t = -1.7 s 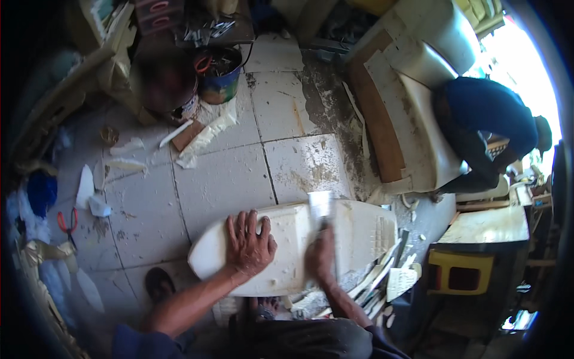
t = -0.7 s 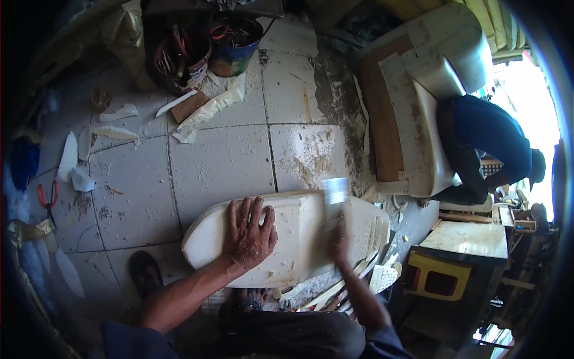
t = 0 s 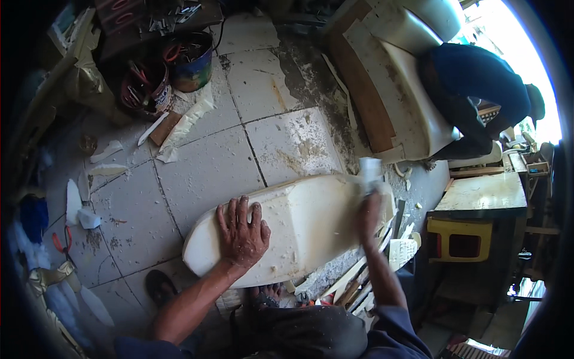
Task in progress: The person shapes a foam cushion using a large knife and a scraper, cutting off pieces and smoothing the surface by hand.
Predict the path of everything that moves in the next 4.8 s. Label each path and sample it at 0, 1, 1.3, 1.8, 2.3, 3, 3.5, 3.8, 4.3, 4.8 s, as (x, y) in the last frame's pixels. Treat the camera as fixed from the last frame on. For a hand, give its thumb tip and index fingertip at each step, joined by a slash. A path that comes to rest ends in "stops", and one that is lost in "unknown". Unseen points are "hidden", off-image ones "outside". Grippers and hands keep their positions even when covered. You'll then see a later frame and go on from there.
white foam seat cushion: (291, 229) (313, 230) (305, 220) (300, 219) (301, 216) (291, 216) (292, 217) (316, 178) (349, 178) (314, 166)
wide metal scraper: (369, 197) (353, 280) (353, 280) (353, 280) (353, 280) (353, 280) (353, 280) (353, 280) (353, 280) (345, 271)
left hand: (266, 224)/(260, 206) (236, 211)/(230, 191) (230, 209)/(218, 200) (197, 222)/(193, 216) (199, 223)/(192, 217) (182, 219)/(181, 205) (181, 220)/(183, 223) (241, 208)/(239, 183) (336, 289)/(349, 272) (270, 191)/(263, 190)
right hand: (358, 210)/(363, 197) (359, 213)/(379, 199) (355, 191)/(368, 182) (453, 207)/(456, 206) (265, 226)/(269, 201) (299, 230)/(316, 210) (305, 241)/(325, 232) (294, 210)/(320, 188) (319, 251)/(329, 237) (326, 282)/(351, 277)

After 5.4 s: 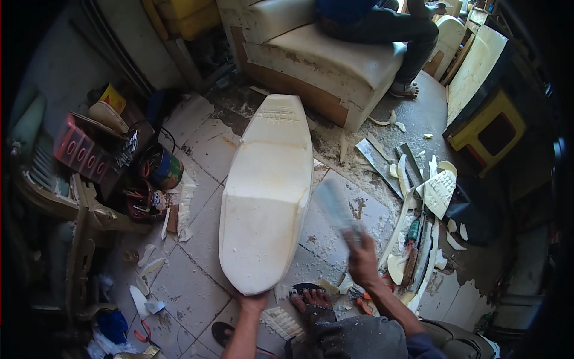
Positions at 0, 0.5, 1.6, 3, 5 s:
white foam seat cushion: (267, 190) (272, 189) (251, 184) (243, 193) (266, 183)
wide metal scraper: (345, 224) (282, 220) (294, 208) (315, 223) (322, 204)
left hand: (232, 272)/(246, 259) (237, 266)/(251, 249) (232, 220)/(213, 206) (234, 218)/(214, 204) (282, 219)/(258, 204)
right hand: (357, 252)/(349, 229) (313, 243)/(284, 232) (326, 231)/(302, 218) (335, 235)/(315, 226) (319, 213)/(322, 206)

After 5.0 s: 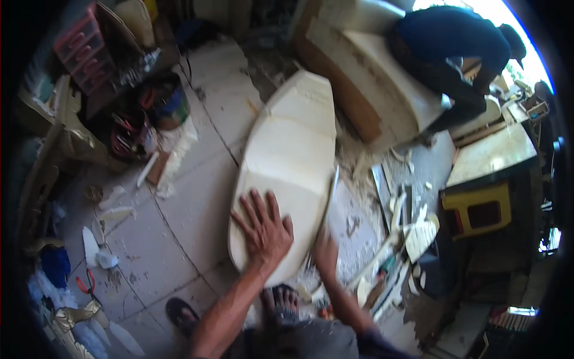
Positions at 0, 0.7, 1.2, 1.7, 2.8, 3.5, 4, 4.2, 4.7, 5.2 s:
white foam seat cushion: (285, 175) (294, 165) (284, 161) (291, 163) (293, 157) (278, 161) (244, 174) (256, 179) (245, 194) (252, 216)
wide metal scraper: (327, 215) (337, 211) (329, 251) (347, 248) (337, 214) (332, 212) (375, 218) (355, 270) (334, 278) (352, 301)
left hand: (286, 217)/(268, 193) (313, 208)/(295, 184) (306, 209)/(290, 184) (295, 217)/(284, 192) (247, 241)/(258, 228) (235, 247)/(231, 236) (161, 249)/(156, 239) (175, 217)/(165, 197) (203, 224)/(185, 206) (226, 274)/(205, 251)
right hand: (324, 224)/(324, 216) (333, 226)/(327, 228) (324, 252)/(324, 241) (333, 266)/(328, 260) (304, 220)/(310, 202) (292, 219)/(293, 206) (354, 203)/(342, 201) (346, 258)/(342, 250) (318, 279)/(327, 266) (329, 197)/(341, 179)

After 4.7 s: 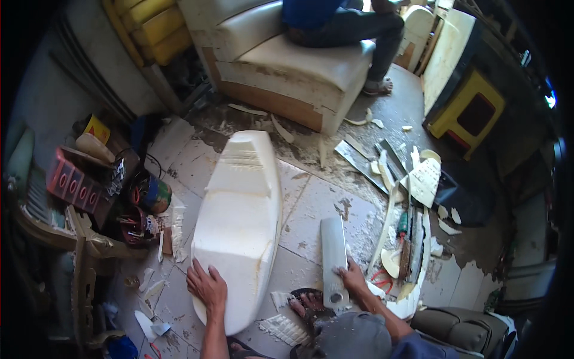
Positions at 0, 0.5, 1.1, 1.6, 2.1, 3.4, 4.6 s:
white foam seat cushion: (239, 229) (252, 243) (248, 214) (274, 178) (273, 173) (235, 194) (241, 208)
wide metal scraper: (334, 262) (328, 280) stops
long knife with wooden handle: (409, 233) (409, 233) (409, 233) (409, 233) (409, 233) (416, 238) (402, 211)
left hand: (211, 266)/(192, 259) (247, 298)/(221, 286) (214, 245)/(202, 230) (265, 239)/(263, 243) (303, 222)/(311, 231) (213, 241)/(206, 235) (262, 250)/(250, 241)
right hand: (336, 269)/(341, 253) (293, 195)/(294, 175) (300, 155)/(309, 141) (340, 224)/(347, 223) (334, 278)/(357, 253) (409, 265)/(418, 264) (401, 247)/(403, 245)

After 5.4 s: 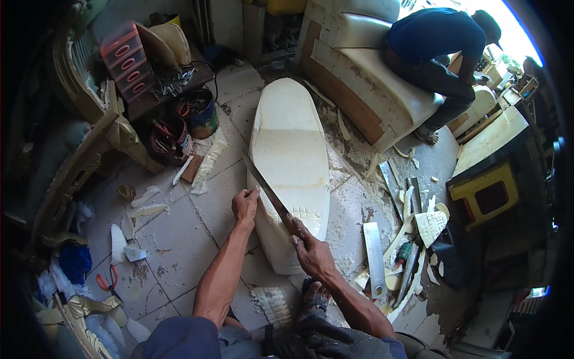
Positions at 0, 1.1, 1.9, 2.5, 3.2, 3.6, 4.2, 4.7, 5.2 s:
white foam seat cushion: (289, 172) (289, 172) (289, 172) (286, 165) (292, 191) (295, 186) (312, 182) (311, 174) (311, 174)
long knife with wooden handle: (276, 203) (289, 237) (375, 222) (401, 205) (307, 139) (352, 160) (334, 136) (287, 122) (289, 127)
foam strip offcut: hidden (258, 198) (189, 187) hidden hidden hidden hidden hidden hidden
left hand: (257, 188)/(256, 195) (247, 183)/(246, 192) (169, 181)/(173, 182) (311, 239)/(307, 215) (192, 194)/(187, 162) (218, 154)/(204, 152) (281, 145)/(274, 142) (273, 166)/(268, 161) (274, 166)/(271, 161)
right hand: (294, 238)/(297, 217) (337, 285)/(332, 256) (432, 289)/(431, 261) (368, 267)/(379, 259) (324, 187)/(331, 177) (350, 191)/(359, 186) (330, 192)/(335, 186) (288, 169)/(292, 172) (291, 179)/(296, 178)

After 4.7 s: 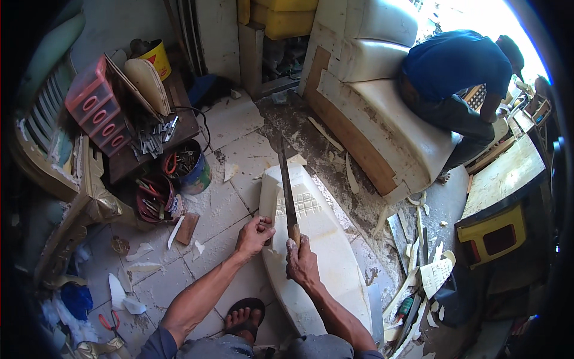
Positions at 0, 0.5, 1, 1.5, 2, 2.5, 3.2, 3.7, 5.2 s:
long knife with wooden handle: (289, 197) (292, 204) (281, 172) (279, 175) (278, 189) (280, 214) (281, 244) (279, 249) (418, 308)
foam strip offcut: hidden hidden hidden (277, 193) (275, 191) (269, 190) (262, 194) (236, 204) (258, 216)
left hand: (273, 230)/(269, 222) (275, 231)/(271, 223) (273, 230)/(270, 223) (281, 187)/(274, 187) (275, 182)/(270, 183) (267, 178)/(262, 181) (255, 170)/(251, 173) (226, 201)/(225, 201) (311, 284)/(323, 269)
right hand: (289, 241)/(294, 240) (293, 251)/(298, 246) (284, 214)/(293, 212) (284, 217)/(294, 210) (283, 234)/(291, 229) (288, 261)/(297, 253) (293, 293)/(303, 284) (292, 303)/(301, 294) (399, 339)/(406, 336)

